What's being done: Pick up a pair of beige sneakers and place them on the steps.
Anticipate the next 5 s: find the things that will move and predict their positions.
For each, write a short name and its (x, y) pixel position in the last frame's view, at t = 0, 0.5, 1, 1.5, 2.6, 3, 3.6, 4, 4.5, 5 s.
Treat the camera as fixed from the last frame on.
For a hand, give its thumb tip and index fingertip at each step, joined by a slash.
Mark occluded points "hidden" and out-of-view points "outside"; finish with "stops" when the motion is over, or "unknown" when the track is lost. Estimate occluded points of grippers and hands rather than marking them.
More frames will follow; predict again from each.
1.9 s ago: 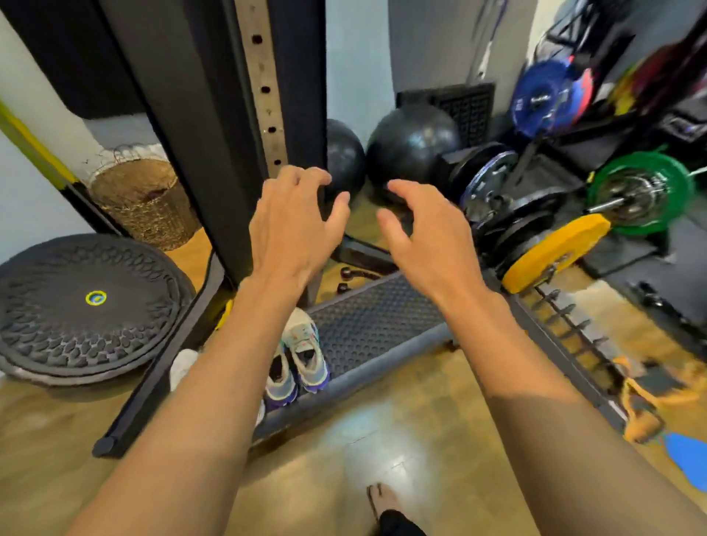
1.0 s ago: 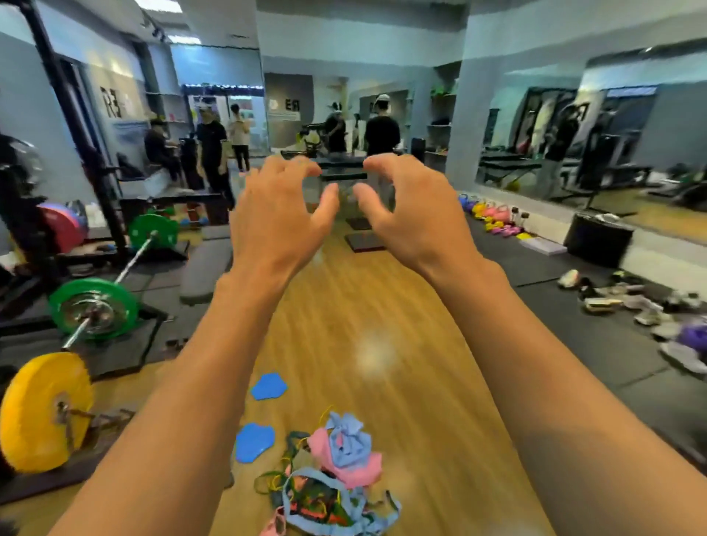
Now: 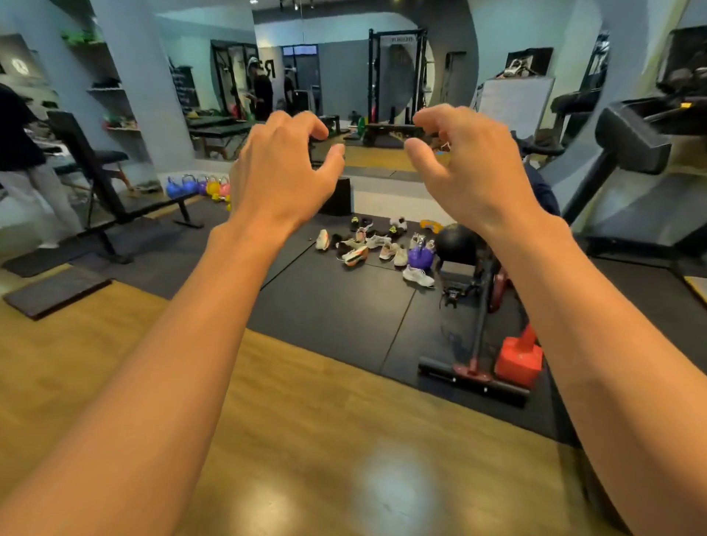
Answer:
left hand: (339, 138)/(323, 129) (353, 117)/(347, 113) (352, 101)/(349, 99) (355, 104)/(353, 104) (362, 108)/(361, 109) (360, 111)/(359, 112) (366, 118)/(366, 119) (382, 126)/(382, 127) (372, 139)/(372, 141) (367, 145)/(367, 148)
right hand: (408, 135)/(412, 115) (381, 113)/(384, 106) (368, 105)/(372, 100) (367, 106)/(370, 103) (372, 107)/(374, 107) (367, 110)/(370, 110) (371, 117)/(373, 118) (384, 124)/(386, 125) (373, 139)/(375, 140) (369, 148)/(371, 150)

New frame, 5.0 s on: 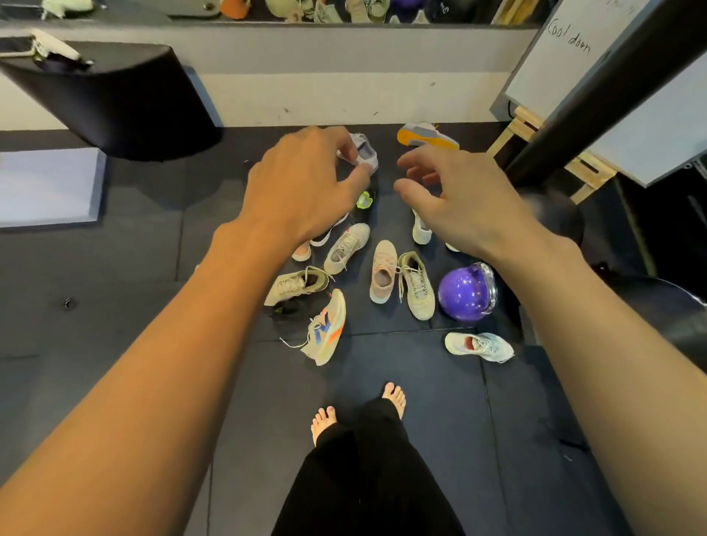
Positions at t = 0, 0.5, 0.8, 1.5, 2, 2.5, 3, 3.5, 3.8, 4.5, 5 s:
beige sneaker with coral accents: (383, 271) (383, 271) (383, 271) (384, 271) (378, 264) (379, 259) (379, 255) (376, 222) (428, 137) hidden hidden
beige sneaker with coral accents: (302, 250) (302, 250) (302, 250) (302, 250) (302, 250) (294, 231) (297, 230) (336, 205) (376, 125) hidden hidden
white sneaker with red logo: (347, 248) (347, 248) (347, 248) (349, 254) (350, 261) (348, 262) (348, 262) (348, 262) (348, 262) hidden hidden
left hand: (372, 154)/(359, 153) (367, 231)/(362, 229) (344, 268)/(342, 262) (340, 269)/(345, 264) (356, 271)/(354, 270) (311, 247)/(304, 236) (305, 246)/(302, 242) (333, 235)/(331, 232) (373, 178)/(375, 157) unknown
right hand: (394, 174)/(393, 156) (394, 242)/(393, 235) (371, 280)/(370, 274) (378, 290)/(380, 285) (371, 277)/(374, 275) (372, 274)/(374, 271) (373, 269)/(374, 268) (372, 246)/(373, 246) (416, 170)/(416, 166) unknown

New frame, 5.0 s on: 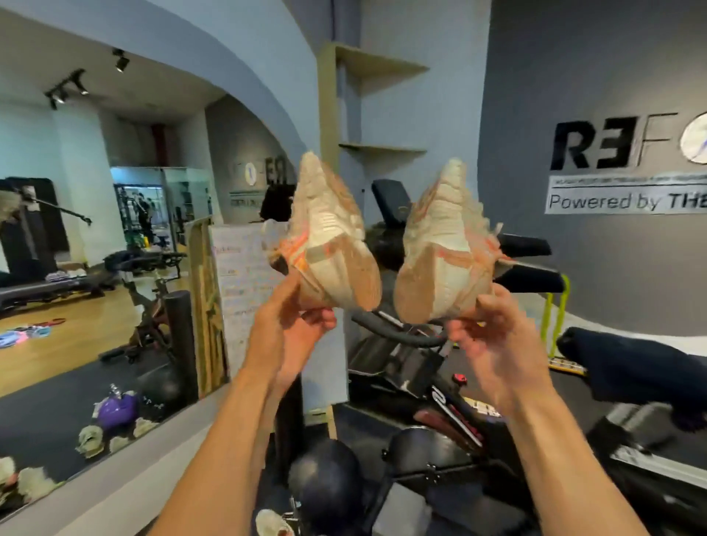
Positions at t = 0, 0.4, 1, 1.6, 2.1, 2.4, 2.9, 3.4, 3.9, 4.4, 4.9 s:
beige sneaker with coral accents: (447, 245) outside outside hidden hidden hidden hidden hidden hidden hidden hidden
beige sneaker with coral accents: (327, 236) (694, 229) outside hidden hidden hidden hidden hidden hidden hidden hidden
left hand: (306, 274)/(320, 273) (614, 271)/(642, 265) outside unknown
right hand: (476, 296)/(470, 290) outside unknown

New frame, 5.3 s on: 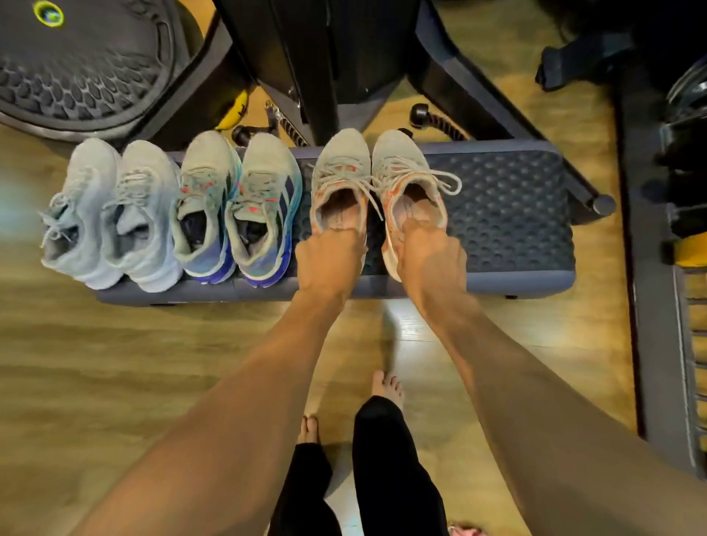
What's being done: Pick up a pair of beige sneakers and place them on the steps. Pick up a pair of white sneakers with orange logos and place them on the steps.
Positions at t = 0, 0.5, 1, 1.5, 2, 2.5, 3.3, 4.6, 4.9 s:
beige sneaker with coral accents: (409, 195) (383, 193) (377, 197) (372, 222) (372, 222) hidden hidden hidden hidden
beige sneaker with coral accents: (341, 193) (328, 194) (324, 196) (309, 241) (309, 241) hidden hidden hidden hidden
left hand: (359, 240)/(344, 240) (341, 244)/(331, 244) (341, 246)/(330, 243) (383, 79)/(370, 81) unknown
right hand: (414, 243)/(411, 231) (398, 242)/(387, 232) (387, 258)/(375, 243) (423, 118)/(423, 90) unknown

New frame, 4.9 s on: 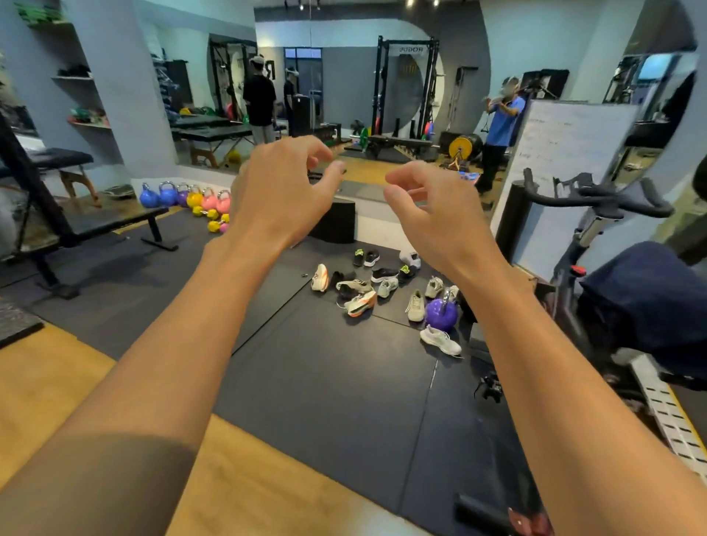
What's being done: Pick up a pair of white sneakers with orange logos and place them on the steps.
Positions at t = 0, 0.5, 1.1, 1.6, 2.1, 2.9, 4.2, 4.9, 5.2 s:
white running shoe with orange sole and blue logo: (320, 279) (320, 279) (320, 279) (320, 279) (320, 279) (320, 279) (326, 275) (325, 260) (326, 226)
white running shoe with orange sole and blue logo: (360, 304) (360, 304) (360, 304) (360, 304) (360, 304) (360, 304) (364, 301) (348, 266) (343, 230)
left hand: (343, 153)/(336, 152) (318, 132)/(315, 133) (308, 136)/(308, 138) (319, 157)/(320, 160) (325, 195)/(325, 198) (324, 270)/(324, 272) (323, 280)/(319, 279) (320, 265)/(321, 262) (320, 233)/(321, 230)
right hand: (388, 182)/(382, 176) (334, 141)/(332, 139) (316, 140)/(316, 140) (323, 160)/(323, 161) (327, 195)/(327, 197) (332, 275)/(332, 277) (347, 301)/(348, 303) (336, 266)/(339, 266) (330, 232)/(334, 231)

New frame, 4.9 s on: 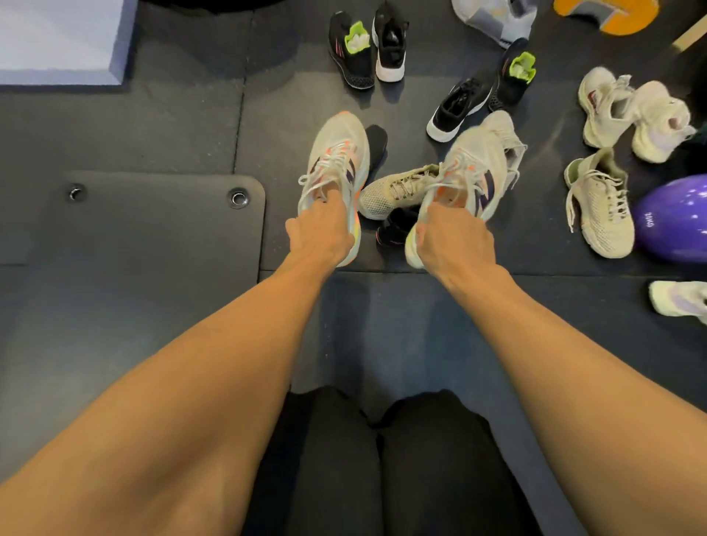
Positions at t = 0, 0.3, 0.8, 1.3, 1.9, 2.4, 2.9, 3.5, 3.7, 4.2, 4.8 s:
white running shoe with orange sole and blue logo: (335, 177) outside hidden hidden hidden hidden hidden hidden hidden hidden hidden
white running shoe with orange sole and blue logo: (464, 188) outside hidden hidden hidden hidden hidden hidden hidden hidden hidden
left hand: (337, 224)/(332, 200) (350, 86)/(342, 34) unknown
right hand: (431, 224)/(436, 210) (522, 62)/(521, 24) unknown

